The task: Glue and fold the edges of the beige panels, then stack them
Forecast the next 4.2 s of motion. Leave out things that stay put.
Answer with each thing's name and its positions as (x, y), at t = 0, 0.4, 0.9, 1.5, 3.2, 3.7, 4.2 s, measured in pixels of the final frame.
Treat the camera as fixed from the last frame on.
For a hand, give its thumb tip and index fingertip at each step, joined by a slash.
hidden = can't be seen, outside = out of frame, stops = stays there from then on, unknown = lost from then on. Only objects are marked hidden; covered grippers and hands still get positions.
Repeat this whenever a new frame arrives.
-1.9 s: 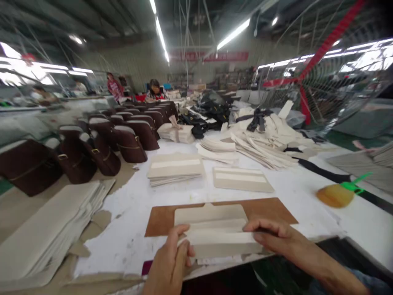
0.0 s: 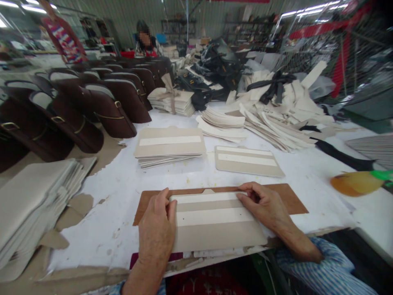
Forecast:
beige panel with tab: (212, 219) (212, 219) (212, 219) (212, 219) hidden hidden (220, 246)
narrow cream strip: (206, 197) (208, 196) (208, 196) (208, 197) hidden hidden (216, 240)
left hand: (170, 200)/(168, 191) (174, 199)/(171, 193) (173, 199)/(170, 193) (172, 199)/(171, 198) unknown

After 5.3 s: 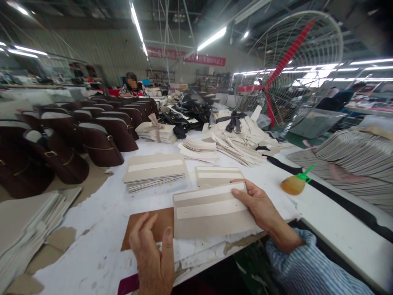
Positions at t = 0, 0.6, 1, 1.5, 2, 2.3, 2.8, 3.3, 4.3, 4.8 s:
beige panel with tab: (212, 211) (223, 176) stops
beige panel with tab: (155, 166) (155, 166) (155, 166) (155, 166) (155, 166) (155, 168) (154, 164) (181, 227) (198, 229) (202, 230)
narrow cream strip: (209, 193) (220, 167) stops
left hand: (167, 231)/(157, 216) (169, 230)/(159, 215) (172, 228)/(162, 214) (172, 228)/(163, 215) (175, 230)/(167, 217) (176, 231)/(169, 217) unknown
right hand: (233, 189)/(233, 183) (237, 166)/(238, 164) (236, 168)/(237, 164) (231, 165)/(232, 161) (181, 176)/(181, 172) (182, 174)/(183, 175) (181, 165)/(179, 168) (220, 203)/(209, 204) (236, 237)/(230, 244) (288, 185)/(293, 174)

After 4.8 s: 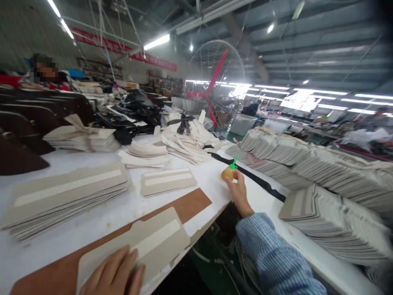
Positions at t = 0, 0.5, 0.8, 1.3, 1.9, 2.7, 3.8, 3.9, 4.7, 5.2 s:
glue bottle with green nozzle: (229, 174) (204, 192) (181, 210) (135, 233) (114, 239) (88, 241) (108, 226) (113, 223) (153, 203) (138, 210)
left hand: (138, 271)/(138, 253) (139, 268)/(141, 253) (140, 270)/(141, 256) stops

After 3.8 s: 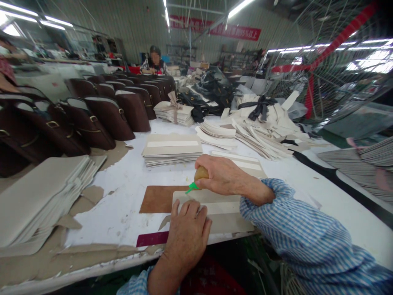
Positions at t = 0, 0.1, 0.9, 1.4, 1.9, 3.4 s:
glue bottle with green nozzle: (201, 175) (205, 175) (232, 173) (221, 174) (200, 174) (262, 175)
right hand: (199, 182)/(197, 172) (202, 182)/(200, 172) (227, 181)/(229, 174) (217, 181)/(217, 171) (197, 182)/(196, 170) (255, 180)/(257, 174)

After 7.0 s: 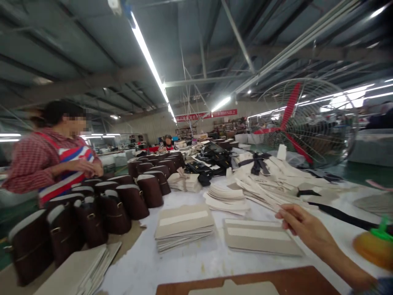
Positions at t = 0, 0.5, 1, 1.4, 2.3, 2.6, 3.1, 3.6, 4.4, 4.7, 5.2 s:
narrow cream strip: hidden hidden outside outside (235, 292) (235, 292) (234, 292) (231, 288) (233, 289) (233, 285) (233, 285)

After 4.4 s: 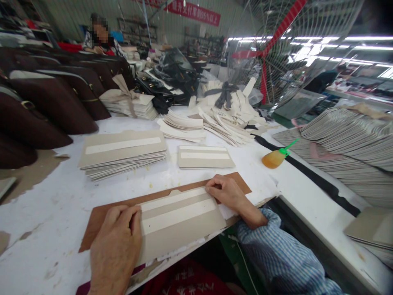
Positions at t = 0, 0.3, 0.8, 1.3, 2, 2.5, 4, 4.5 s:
beige panel with tab: (179, 219) (179, 219) (179, 219) (179, 219) (178, 225) (201, 184) (212, 156) (212, 156)
narrow cream strip: (174, 199) (174, 200) (174, 200) (174, 200) (172, 205) (195, 168) (211, 150) (211, 150)
left hand: (135, 210)/(136, 209) (154, 217)/(156, 207) (172, 223)/(166, 209) (150, 217)/(149, 220) (128, 232)/(126, 215) (131, 232)/(119, 216) (134, 232)/(129, 219) (134, 234)/(131, 222)
right hand: (209, 185)/(209, 189) (219, 181)/(215, 183) (187, 205)/(185, 203) (212, 192)/(211, 195) (205, 194)/(208, 184) (222, 158)/(219, 152) (162, 153)/(160, 153) (162, 145)/(159, 148)

